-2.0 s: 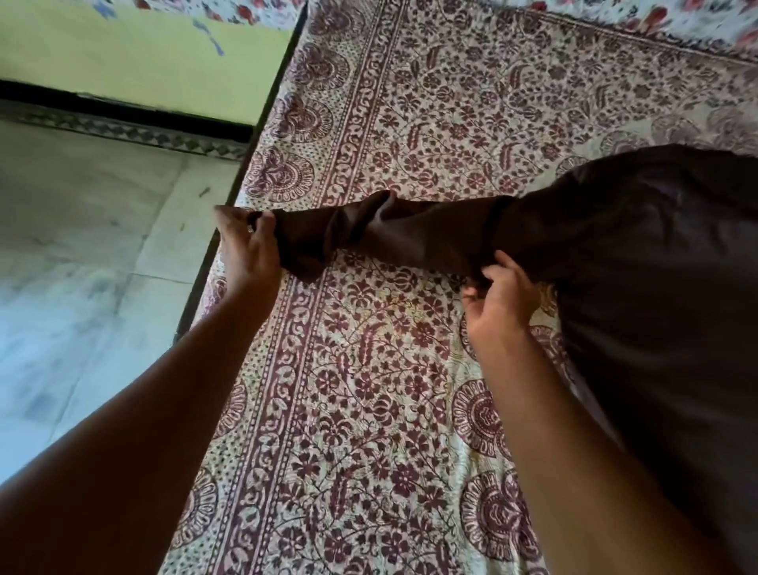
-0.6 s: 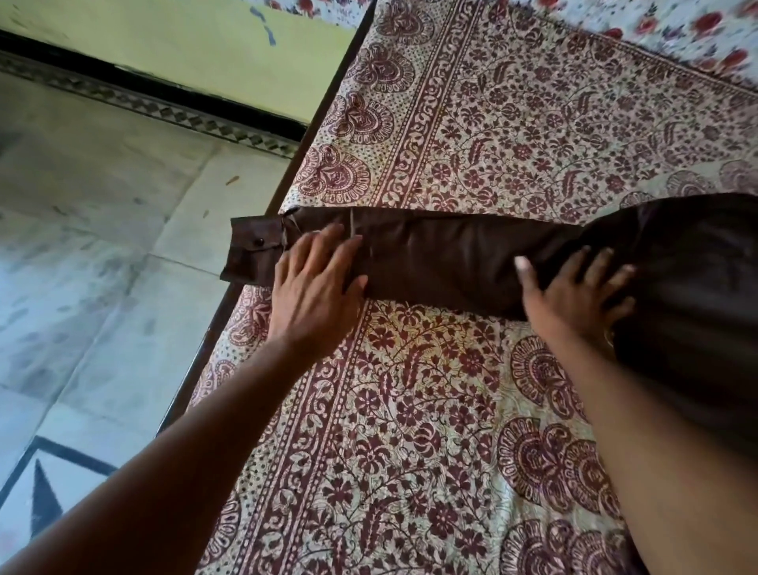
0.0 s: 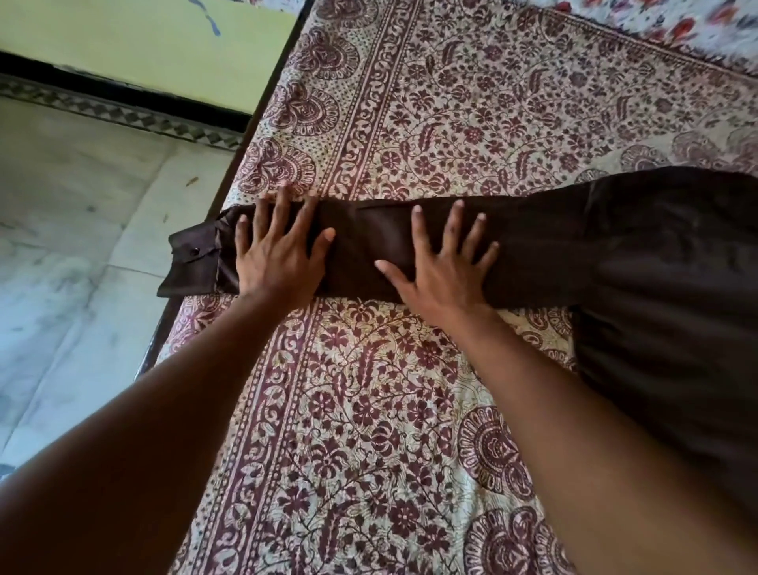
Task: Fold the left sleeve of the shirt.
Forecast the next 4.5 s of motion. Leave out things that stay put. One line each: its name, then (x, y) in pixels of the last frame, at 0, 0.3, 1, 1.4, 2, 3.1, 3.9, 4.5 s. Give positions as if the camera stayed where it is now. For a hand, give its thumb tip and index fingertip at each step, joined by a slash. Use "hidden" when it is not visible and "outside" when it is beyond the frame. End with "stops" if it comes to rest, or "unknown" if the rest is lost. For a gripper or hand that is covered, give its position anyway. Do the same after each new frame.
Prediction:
dark brown long-sleeved shirt: (681, 302) (667, 304) (627, 297) (645, 294) (705, 426) stops
left hand: (328, 232)/(311, 193) (256, 245)/(218, 203) (186, 281)/(186, 256) (218, 276)/(212, 243) (295, 283)/(292, 240) (573, 386)/(562, 362) outside (637, 571)/(649, 530)
right hand: (383, 260)/(417, 211) (411, 238)/(468, 211) (244, 262)/(270, 212) (325, 273)/(355, 232) (369, 325)/(359, 279) (664, 471)/(680, 433) outside/(705, 565) outside

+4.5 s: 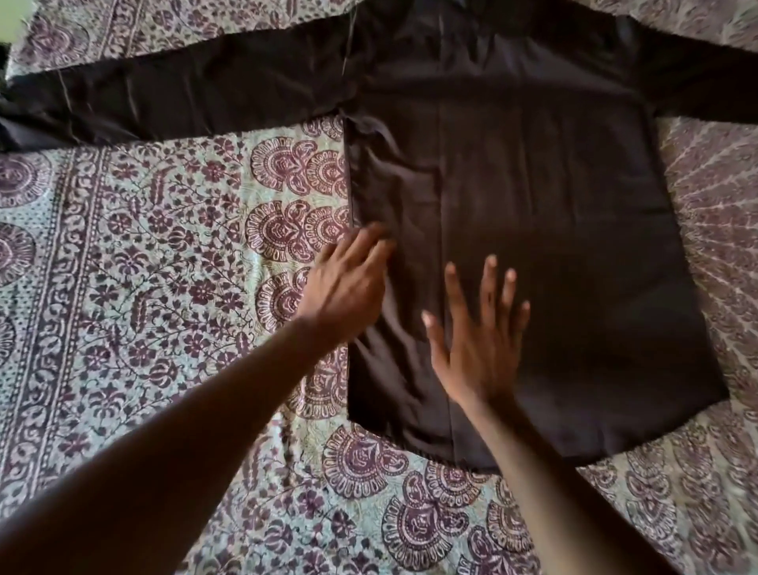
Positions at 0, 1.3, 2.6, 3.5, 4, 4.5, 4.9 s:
left hand: (376, 277)/(386, 248) (328, 165)/(326, 137) (407, 304)/(398, 252) (400, 371)/(364, 310) (400, 372)/(360, 309) (393, 244)/(382, 201) (395, 247)/(370, 185)
right hand: (429, 316)/(455, 272) (377, 192)/(390, 155) (412, 351)/(423, 311) (410, 334)/(406, 291) (379, 263)/(370, 223) (399, 228)/(399, 194) (406, 191)/(418, 154)

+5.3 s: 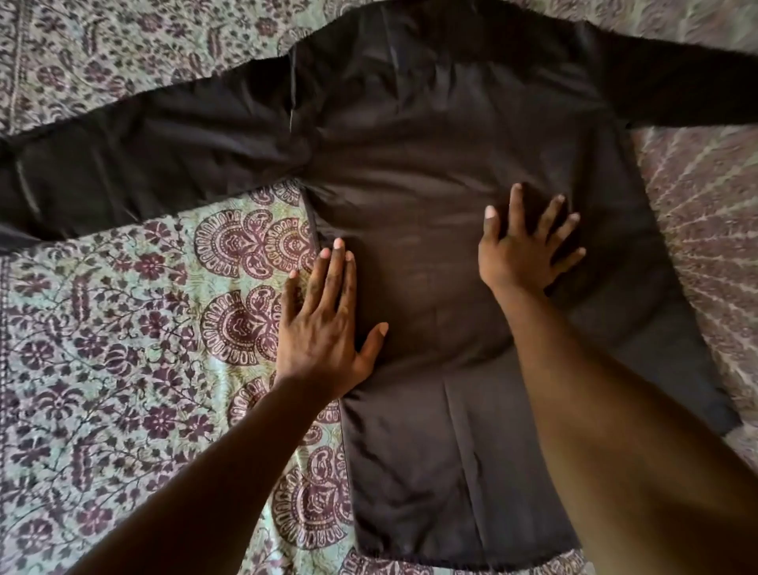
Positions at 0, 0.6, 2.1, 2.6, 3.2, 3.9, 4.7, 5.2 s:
left hand: (380, 322)/(342, 257) (380, 322)/(342, 256) (451, 495)/(436, 387) (448, 542)/(445, 420) (531, 325)/(517, 267) (515, 316)/(500, 256) (507, 318)/(493, 257) (508, 316)/(493, 257)
right hand: (494, 213)/(524, 193) (506, 246)/(539, 223) (485, 447)/(509, 406) (479, 524)/(498, 458) (610, 457)/(643, 420) (624, 356)/(652, 322) (598, 207)/(630, 177) (590, 173)/(609, 143)

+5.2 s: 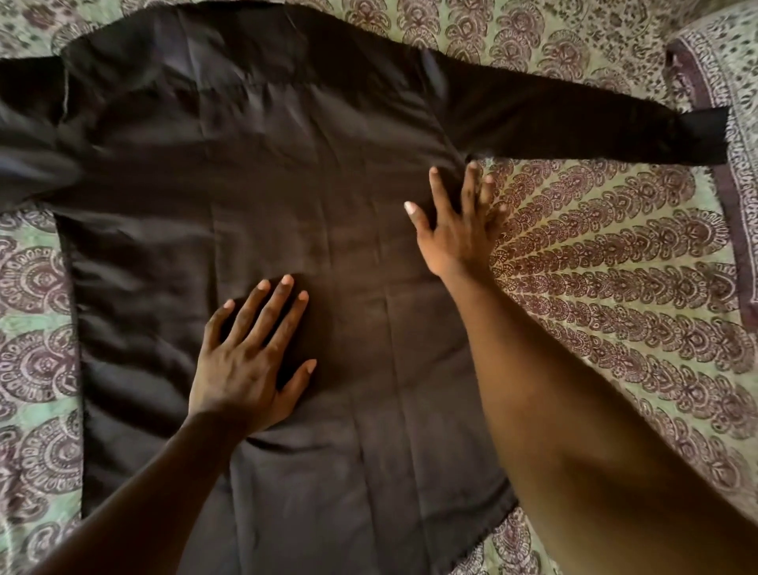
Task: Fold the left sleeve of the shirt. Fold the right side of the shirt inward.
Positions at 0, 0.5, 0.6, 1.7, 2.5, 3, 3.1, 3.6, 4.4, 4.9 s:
dark brown long-sleeved shirt: (290, 273) (290, 273) (290, 273) (290, 273) (290, 273) (290, 273) (290, 273) (290, 273) (290, 273) (71, 191)
left hand: (307, 360)/(294, 294) (310, 361)/(296, 295) (311, 363)/(297, 297) outside/(365, 540) outside/(173, 555) outside/(106, 517) (85, 509)/(82, 446) outside/(101, 546) outside outside
right hand: (412, 205)/(440, 173) (453, 332)/(496, 301) (394, 356)/(433, 310) (470, 523)/(508, 482) (308, 563)/(340, 495) (204, 541)/(239, 470) (153, 501)/(186, 430) outside/(220, 529) outside outside

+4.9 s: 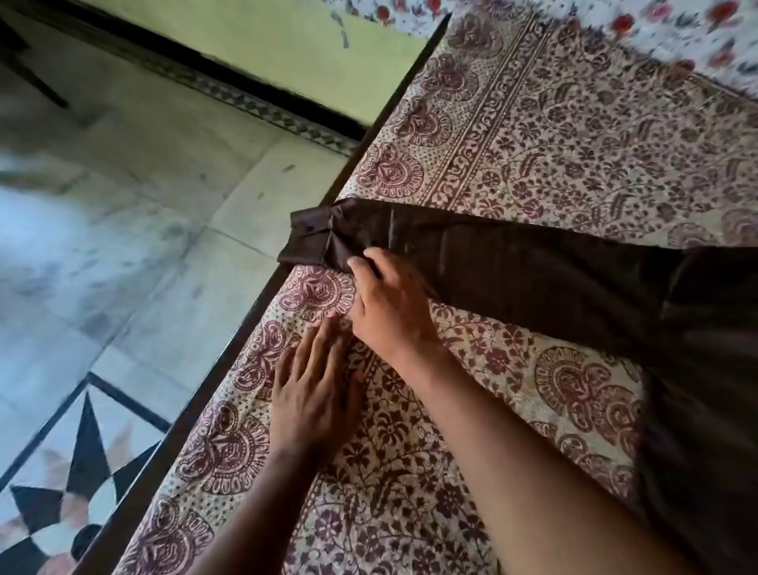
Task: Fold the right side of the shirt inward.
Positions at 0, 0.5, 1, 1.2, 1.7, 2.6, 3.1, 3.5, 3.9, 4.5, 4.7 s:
dark brown long-sleeved shirt: (705, 379) (664, 375) outside outside outside (748, 467) outside outside outside outside outside
left hand: (352, 375)/(338, 327) (346, 375)/(336, 332) (647, 408)/(604, 328) (645, 371)/(666, 325) outside outside outside outside outside outside outside
right hand: (365, 295)/(359, 264) (381, 233)/(377, 226) (735, 368)/(740, 353) outside outside outside outside outside outside outside outside

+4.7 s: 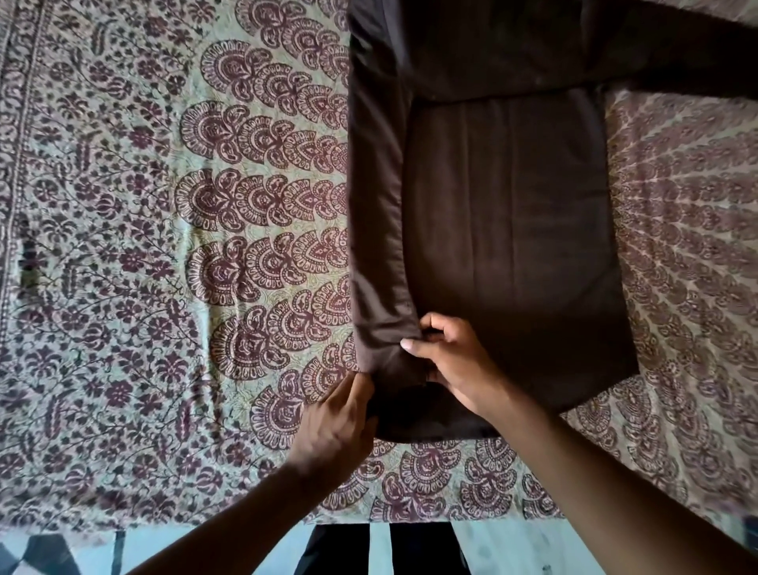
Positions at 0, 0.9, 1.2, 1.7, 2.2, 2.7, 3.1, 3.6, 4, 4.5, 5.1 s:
dark brown long-sleeved shirt: (486, 196) (491, 197) (490, 198) (495, 183) (489, 169) (481, 161) (489, 167) (481, 152) (488, 133) (509, 144) (512, 174)
left hand: (373, 417)/(370, 392) (374, 414)/(377, 350) (374, 409)/(378, 358) (389, 366)/(368, 273) (393, 287)/(373, 194) (398, 297)/(389, 224) (408, 244)/(404, 203) (542, 137)/(528, 68) (546, 135)/(528, 67) (525, 122)/(518, 86) (417, 226)/(424, 193)
right hand: (401, 347)/(407, 344) (414, 395)/(433, 340) (408, 369)/(401, 322) (396, 229)/(385, 208) (384, 182)/(367, 149) (371, 173)/(354, 134) (422, 101)/(421, 85) (654, 71)/(664, 70) (677, 37)/(712, 45) (610, 70)/(612, 88) (453, 277)/(459, 264)

